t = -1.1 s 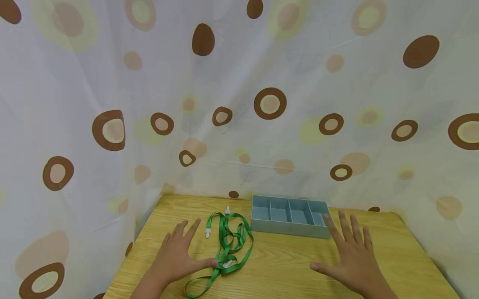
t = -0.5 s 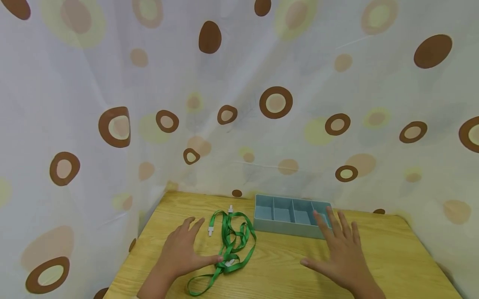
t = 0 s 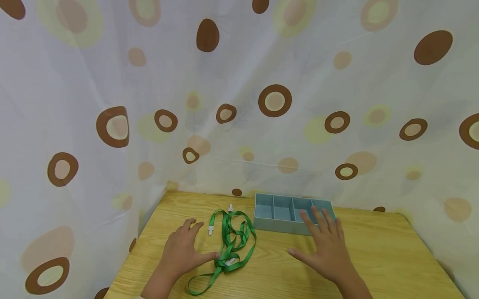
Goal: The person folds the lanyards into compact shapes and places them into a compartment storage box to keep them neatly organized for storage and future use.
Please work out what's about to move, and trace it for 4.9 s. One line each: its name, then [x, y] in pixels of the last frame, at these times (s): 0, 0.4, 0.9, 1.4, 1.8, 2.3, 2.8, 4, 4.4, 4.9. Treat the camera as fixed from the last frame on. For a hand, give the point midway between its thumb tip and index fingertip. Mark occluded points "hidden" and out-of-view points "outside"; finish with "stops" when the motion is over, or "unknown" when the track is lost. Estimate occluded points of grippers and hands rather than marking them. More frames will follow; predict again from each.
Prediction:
green lanyard with white clip: [226, 238] [226, 238] [226, 238] [226, 238] [226, 238] [226, 237] [227, 237] [229, 236] [246, 228] [251, 236]
left hand: [219, 234] [221, 233] [221, 228] [222, 224] [222, 226] [219, 225] [220, 228] [235, 218] [251, 223] [261, 235]
right hand: [297, 226] [287, 228] [277, 226] [267, 225] [264, 225] [263, 225] [262, 226] [265, 228] [259, 226] [260, 230]

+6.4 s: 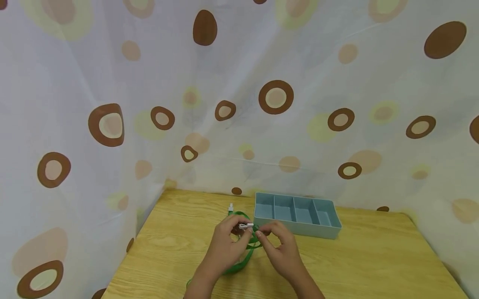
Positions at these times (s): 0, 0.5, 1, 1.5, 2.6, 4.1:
green lanyard with white clip: [253, 235] [252, 237] [251, 239] [252, 238] [260, 240] [268, 244]
left hand: [258, 223] [260, 225] [259, 225] [258, 224] [248, 213] [232, 204]
right hand: [261, 230] [256, 230] [255, 230] [256, 234] [272, 245] [288, 259]

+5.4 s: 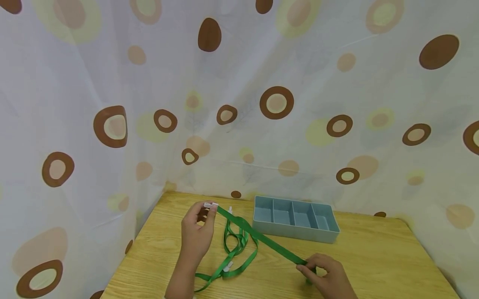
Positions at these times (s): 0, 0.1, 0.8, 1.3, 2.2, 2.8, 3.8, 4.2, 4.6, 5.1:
green lanyard with white clip: [268, 242] [268, 242] [264, 238] [262, 233] [261, 231] [265, 229] [268, 249] [266, 259] [261, 260] [262, 263]
left hand: [223, 204] [223, 204] [209, 199] [203, 200] [195, 199] [198, 199] [228, 208] [246, 215] [261, 222] [269, 230]
right hand: [303, 265] [303, 266] [319, 264] [330, 264] [341, 252] [348, 249] [332, 239] [306, 235] [285, 236] [276, 235]

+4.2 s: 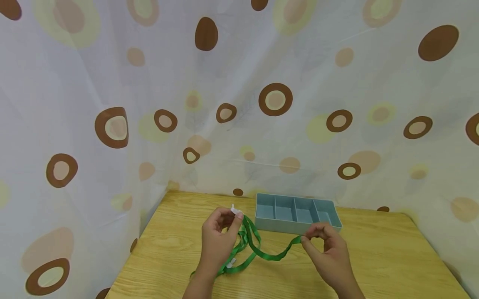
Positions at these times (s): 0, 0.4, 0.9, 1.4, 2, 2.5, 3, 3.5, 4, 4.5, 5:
green lanyard with white clip: [267, 255] [262, 256] [263, 259] [264, 255] [264, 255] [264, 254] [260, 259] [258, 249] [259, 245] [258, 240] [254, 238]
left hand: [247, 212] [261, 219] [270, 226] [272, 228] [275, 232] [274, 233] [272, 231] [268, 225] [265, 222] [260, 219] [251, 214]
right hand: [307, 231] [286, 232] [277, 231] [276, 231] [275, 230] [271, 226] [273, 226] [263, 239] [261, 246] [260, 252] [262, 257]

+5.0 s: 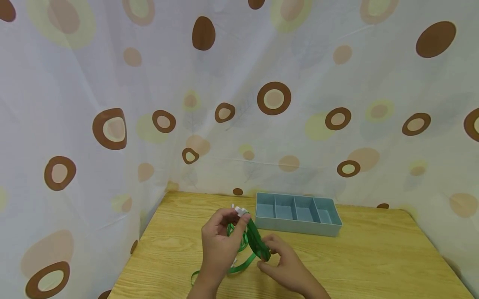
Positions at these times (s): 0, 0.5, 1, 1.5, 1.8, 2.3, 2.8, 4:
green lanyard with white clip: [254, 238] [254, 230] [253, 226] [254, 226] [255, 226] [257, 225] [260, 226] [256, 241]
left hand: [251, 214] [239, 209] [232, 206] [231, 206] [231, 207] [232, 208] [234, 209] [252, 219]
right hand: [263, 256] [273, 250] [285, 242] [289, 239] [291, 237] [295, 234] [299, 233] [287, 234]

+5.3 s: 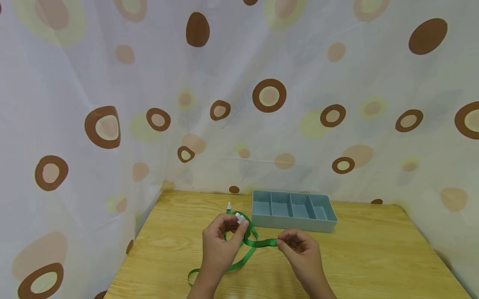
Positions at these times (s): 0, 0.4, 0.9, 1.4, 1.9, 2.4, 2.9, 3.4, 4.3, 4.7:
left hand: [251, 218] [250, 219] [249, 219] [251, 220] [255, 223] [263, 230] [265, 231] stops
right hand: [281, 235] [279, 236] [277, 235] [277, 235] [271, 233] stops

